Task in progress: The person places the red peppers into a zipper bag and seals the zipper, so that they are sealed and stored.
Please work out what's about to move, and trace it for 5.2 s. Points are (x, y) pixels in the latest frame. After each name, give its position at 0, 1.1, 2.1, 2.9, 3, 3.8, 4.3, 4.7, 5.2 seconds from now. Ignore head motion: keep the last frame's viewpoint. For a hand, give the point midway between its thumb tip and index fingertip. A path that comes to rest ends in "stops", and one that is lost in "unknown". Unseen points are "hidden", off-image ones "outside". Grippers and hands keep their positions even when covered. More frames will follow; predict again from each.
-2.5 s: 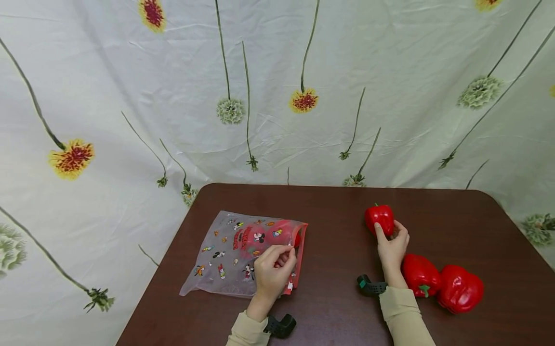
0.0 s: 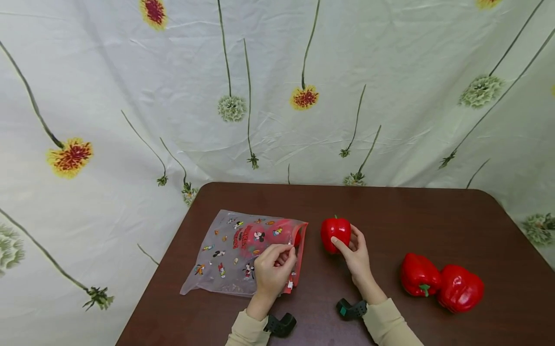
red bell pepper: (336, 235) (312, 249) (300, 260) (260, 265) (259, 264) (253, 266) stops
right hand: (331, 231) (307, 244) (299, 252) (290, 256) (289, 257) (284, 264) (290, 263) (307, 264) (344, 264)

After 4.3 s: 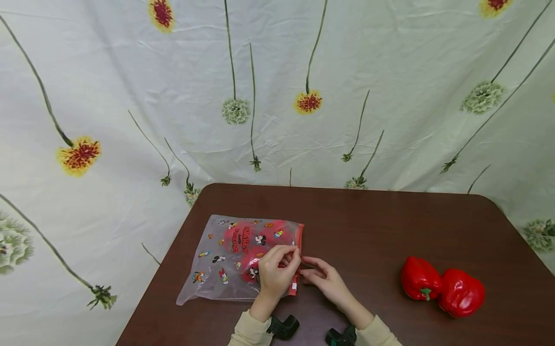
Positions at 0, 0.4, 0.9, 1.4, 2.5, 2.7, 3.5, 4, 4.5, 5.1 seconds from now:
red bell pepper: (461, 293) (461, 293) (461, 293) (461, 293) (462, 292) (459, 291) (461, 270) (434, 252) (388, 253) (356, 260)
right hand: (292, 265) (309, 266) (345, 266) (407, 259) (456, 273) (459, 276) (460, 261) (430, 243) (382, 241) (350, 247)

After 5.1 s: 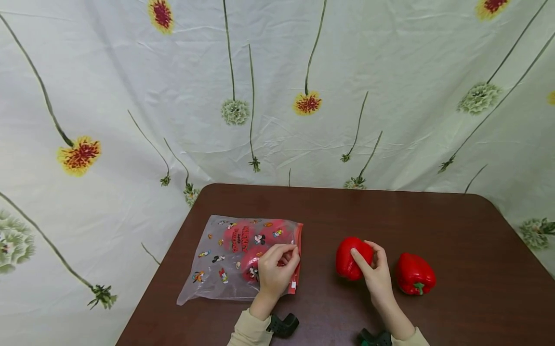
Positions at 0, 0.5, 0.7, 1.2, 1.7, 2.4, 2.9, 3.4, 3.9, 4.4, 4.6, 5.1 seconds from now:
red bell pepper: (355, 259) (334, 259) (327, 260) (318, 261) (315, 260) (309, 263) (304, 262) (293, 263) (283, 264) hidden hidden hidden
right hand: (349, 246) (328, 249) (322, 249) (313, 249) (309, 248) (308, 251) (302, 252) (296, 255) (293, 261) (289, 265) (289, 265) (296, 267)

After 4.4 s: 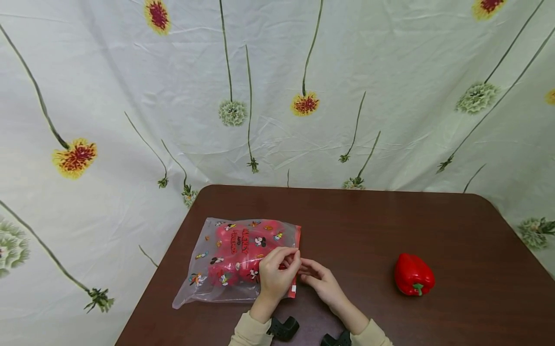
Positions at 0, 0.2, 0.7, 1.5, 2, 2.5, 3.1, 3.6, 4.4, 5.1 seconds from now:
red bell pepper: (415, 275) (415, 275) (415, 275) (415, 275) (415, 275) (415, 275) (406, 273) (400, 272) (385, 265) (350, 254)
right hand: (288, 266) (288, 267) (294, 269) (351, 254) (397, 242) (407, 247) (397, 251) (391, 251) (376, 246) (345, 239)

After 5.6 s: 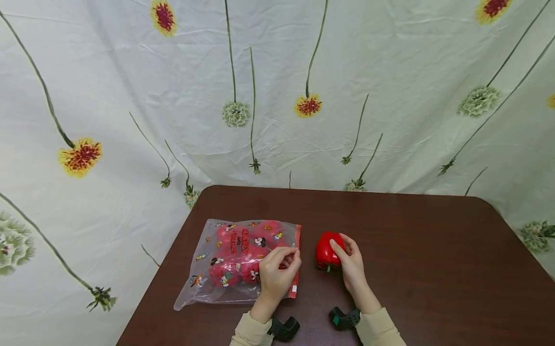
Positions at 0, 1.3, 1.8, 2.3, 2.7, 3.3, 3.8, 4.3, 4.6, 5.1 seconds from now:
red bell pepper: (330, 250) (311, 242) (308, 243) (303, 241) (299, 241) (295, 240) (293, 240) (289, 239) (285, 238) (284, 238)
right hand: (325, 237) (305, 232) (301, 232) (302, 233) (298, 232) (295, 233) (295, 233) (293, 238) stops

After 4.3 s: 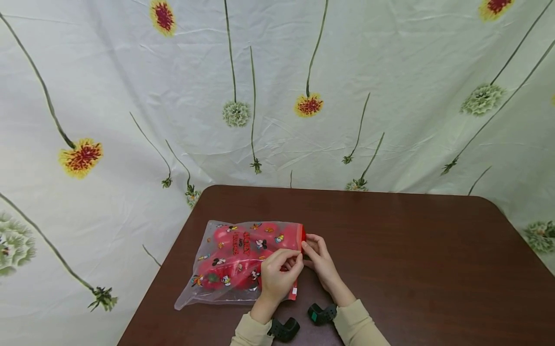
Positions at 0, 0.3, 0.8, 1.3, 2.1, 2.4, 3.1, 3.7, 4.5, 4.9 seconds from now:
clear zipper bag with cartoon print: (244, 262) (244, 263) (244, 264) (245, 264) (245, 264) (247, 263) (250, 261) (254, 256) (260, 242) (267, 238)
red bell pepper: (290, 239) (286, 238) (284, 238) (285, 238) (286, 238) (286, 238) (291, 239) (294, 241) (301, 243) (305, 246)
right hand: (294, 238) (291, 239) (291, 238) (291, 240) (298, 234) (297, 229) (297, 235) (302, 238) (310, 246) (313, 255)

